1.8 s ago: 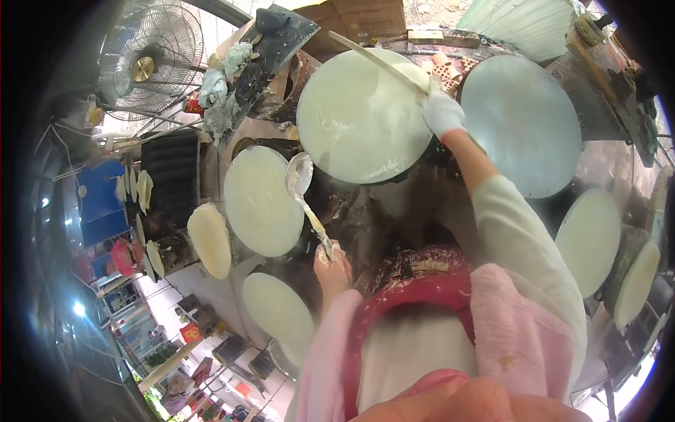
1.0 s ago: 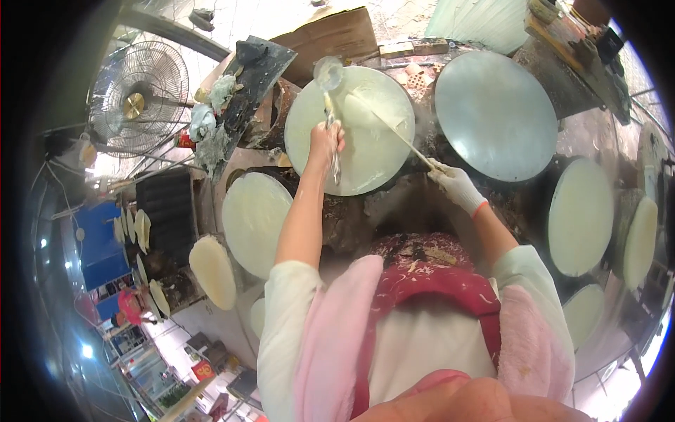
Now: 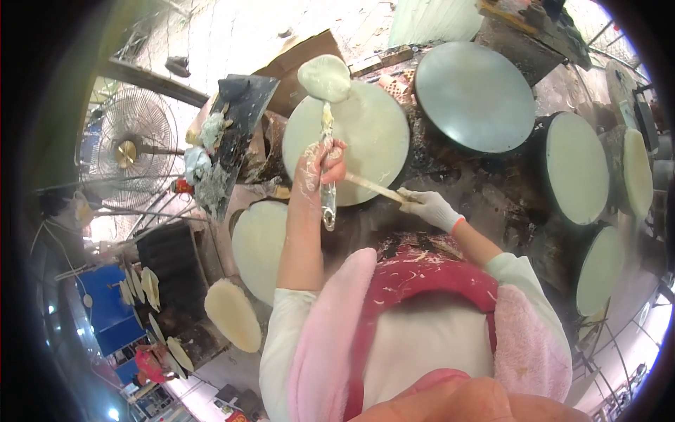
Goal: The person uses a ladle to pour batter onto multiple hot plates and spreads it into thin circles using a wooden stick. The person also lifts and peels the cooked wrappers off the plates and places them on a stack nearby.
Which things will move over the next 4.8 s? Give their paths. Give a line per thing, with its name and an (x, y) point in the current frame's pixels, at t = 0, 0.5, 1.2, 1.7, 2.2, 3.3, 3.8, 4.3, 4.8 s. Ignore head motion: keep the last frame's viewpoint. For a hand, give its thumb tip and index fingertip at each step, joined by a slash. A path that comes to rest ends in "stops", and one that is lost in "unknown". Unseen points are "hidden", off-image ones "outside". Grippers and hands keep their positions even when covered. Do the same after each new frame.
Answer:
metal ladle: (327, 121) (487, 75) (425, 72) (419, 83) (412, 94) (400, 107) (441, 162) (395, 126) (398, 140)
long flat wooden stick: (374, 188) (517, 101) (488, 95) (498, 95) (494, 85) (493, 83) (519, 138) (451, 143) (490, 136)
left hand: (328, 139)/(343, 147) (493, 79)/(491, 91) (429, 98)/(429, 99) (428, 108)/(428, 116) (425, 121)/(422, 126) (410, 134)/(403, 141) (436, 192)/(428, 193) (400, 165)/(401, 163) (408, 176)/(408, 177)
right hand: (410, 202)/(409, 189) (527, 146)/(534, 134) (506, 134)/(507, 129) (519, 125)/(518, 116) (522, 108)/(516, 103) (525, 107)/(514, 99) (542, 154)/(530, 145) (448, 149)/(445, 157) (496, 164)/(497, 169)

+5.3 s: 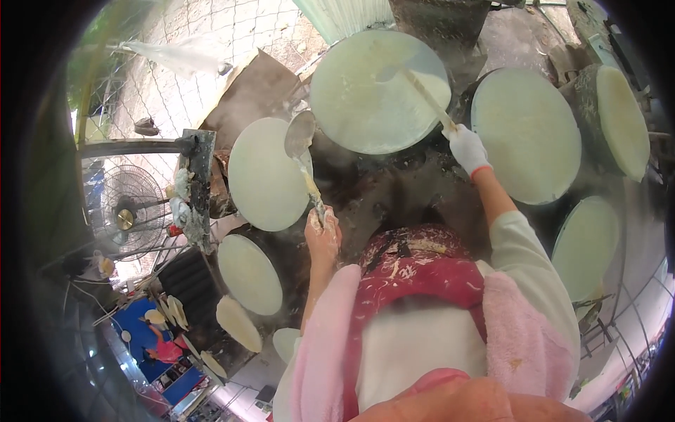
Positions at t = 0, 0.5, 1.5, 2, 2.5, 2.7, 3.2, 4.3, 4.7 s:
metal ladle: (309, 179) (322, 177) (338, 102) (365, 94) (332, 104) (316, 101) (427, 127) (465, 102) (547, 159)
long flat wooden stick: (432, 103) (406, 50) (444, 114) (408, 136) (420, 139) (380, 152) (544, 231) (626, 232) (602, 292)
thin round pale wrapper: (525, 135) (525, 135) (525, 135) (525, 135) (525, 135) (525, 135) (525, 135) (599, 163) (581, 242)
left hand: (329, 208)/(332, 208) (341, 209)/(343, 210) (350, 124)/(350, 136) (374, 108)/(372, 113) (311, 115)/(302, 120) (300, 115)/(316, 119) (390, 140)/(417, 149) (433, 121)/(452, 131) (523, 171)/(538, 185)
right hand: (448, 136)/(456, 138) (440, 76)/(448, 61) (461, 136)/(459, 126) (414, 174)/(414, 168) (419, 154)/(420, 146) (403, 183)/(411, 168) (521, 273)/(537, 269) (633, 211)/(635, 200) (588, 287)/(589, 287)

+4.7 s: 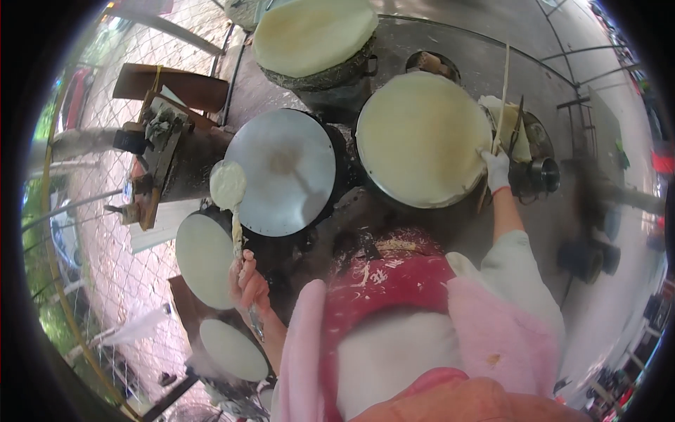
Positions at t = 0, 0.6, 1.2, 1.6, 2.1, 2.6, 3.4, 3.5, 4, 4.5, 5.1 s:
metal ladle: (236, 232) (272, 216) (268, 256) (261, 276) (267, 304) (292, 331) (415, 406) (446, 412) (459, 375) (474, 369) outside
long flat wooden stick: (499, 127) (443, 86) (380, 93) (397, 131) (340, 15) (268, 45) (278, 153) (309, 254) (419, 364) (467, 350) (417, 381)
thin round pale wrapper: (424, 139) (422, 144) (420, 148) (418, 167) (400, 102) (290, 21) (304, 42) stops
thin round pale wrapper: hidden hidden hidden hidden (406, 112) (298, 60) hidden hidden hidden hidden hidden
left hand: (233, 262)/(245, 255) (271, 255)/(286, 243) (274, 293)/(286, 283) (264, 304)/(277, 296) (276, 324)/(285, 317) (308, 350)/(311, 341) (432, 406)/(428, 400) (457, 410)/(453, 405) (467, 369)/(469, 367) (478, 364)/(476, 364) outside
right hand: (481, 148)/(485, 144) (478, 130)/(481, 113) (423, 95)/(412, 81) (464, 129)/(453, 118) (401, 8)/outside (305, 19)/(299, 21) (323, 151)/(308, 136) (359, 245)/(337, 234) (433, 353)/(417, 354) (472, 338)/(465, 333) (442, 353)/(426, 359)

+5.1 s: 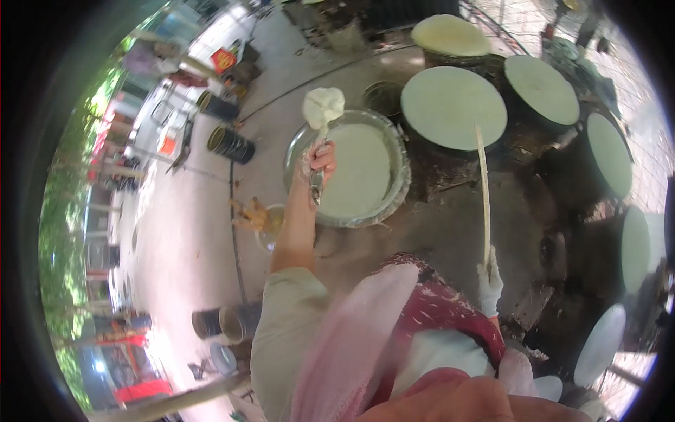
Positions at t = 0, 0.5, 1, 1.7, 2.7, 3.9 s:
metal ladle: (321, 139) (495, 161) (630, 315) (623, 330) (634, 287) (623, 272)
long flat wooden stick: (485, 206) (547, 257) (554, 376) (582, 360) (582, 371) (599, 345)
left hand: (321, 139)/(332, 141) (481, 165)/(482, 183) (628, 310)/(619, 315) (616, 332)/(622, 327) (627, 286)/(625, 283) (616, 273)/(615, 268)
right hand: (481, 266)/(494, 249) (522, 300)/(532, 297) (534, 375)/(533, 380) (575, 353)/(570, 360) (572, 374)/(568, 376) (582, 375)/(582, 372)

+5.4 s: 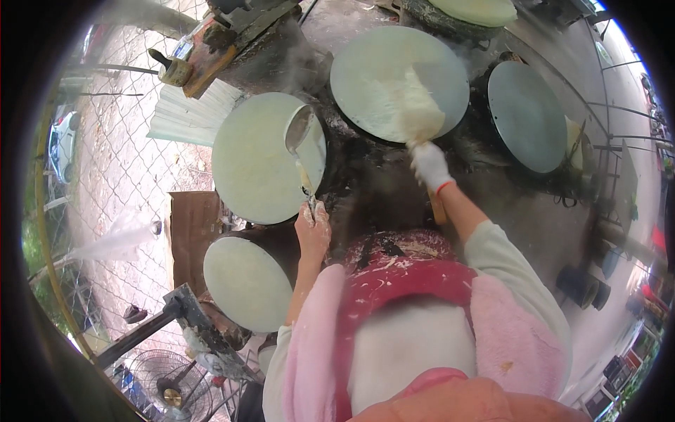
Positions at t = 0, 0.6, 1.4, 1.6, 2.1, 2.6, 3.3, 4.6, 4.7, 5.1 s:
metal ladle: (305, 179) (350, 181) (373, 155) (369, 156) (383, 152) (393, 56) (380, 101) (491, 80) (483, 90) (468, 112)
long flat wooden stick: (420, 142) (401, 149) (428, 128) (427, 89) (459, 84) (449, 101) (414, 108) (542, 130) (531, 124) (525, 118)
left hand: (318, 204)/(321, 208) (374, 203)/(376, 210) (393, 180)/(395, 188) (395, 185)/(396, 190) (403, 176)/(405, 184) (399, 64)/(399, 73) (382, 94)/(390, 99) (493, 104)/(493, 107) (483, 117)/(481, 120) (475, 139)/(473, 143)
right hand: (418, 144)/(419, 153) (446, 161)/(452, 161) (461, 143)/(461, 137) (463, 121)/(469, 107) (467, 122)/(468, 106) (473, 142)/(466, 136) (433, 150)/(427, 143) (545, 162)/(545, 157) (539, 159)/(536, 155) (542, 157)/(538, 149)

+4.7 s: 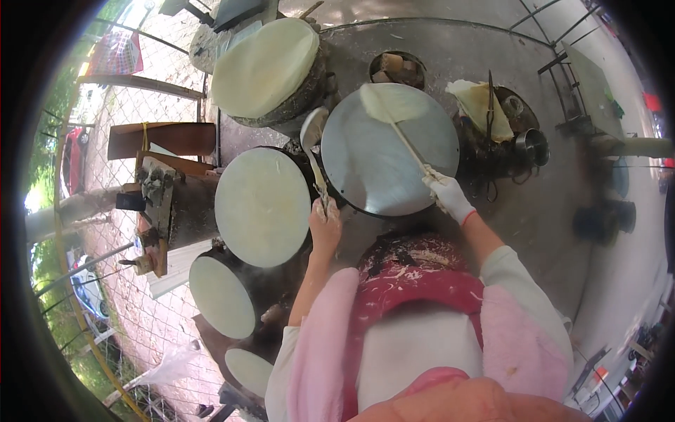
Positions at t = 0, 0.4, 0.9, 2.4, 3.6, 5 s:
metal ladle: (317, 174) (309, 213) (328, 207) (359, 240) (372, 267) (378, 149)
long flat wooden stick: (409, 146) (398, 146) (425, 124) (412, 202) (442, 151) (447, 160)
left hand: (328, 203)/(331, 204) (326, 234)/(329, 237) (352, 225)/(359, 229) (379, 266)/(373, 264) (398, 280)/(400, 279) (389, 156)/(395, 164)
right hand: (435, 181)/(434, 174) (436, 177)/(434, 166) (447, 141)/(438, 131) (415, 211)/(415, 215) (463, 171)/(466, 170) (479, 177)/(470, 171)

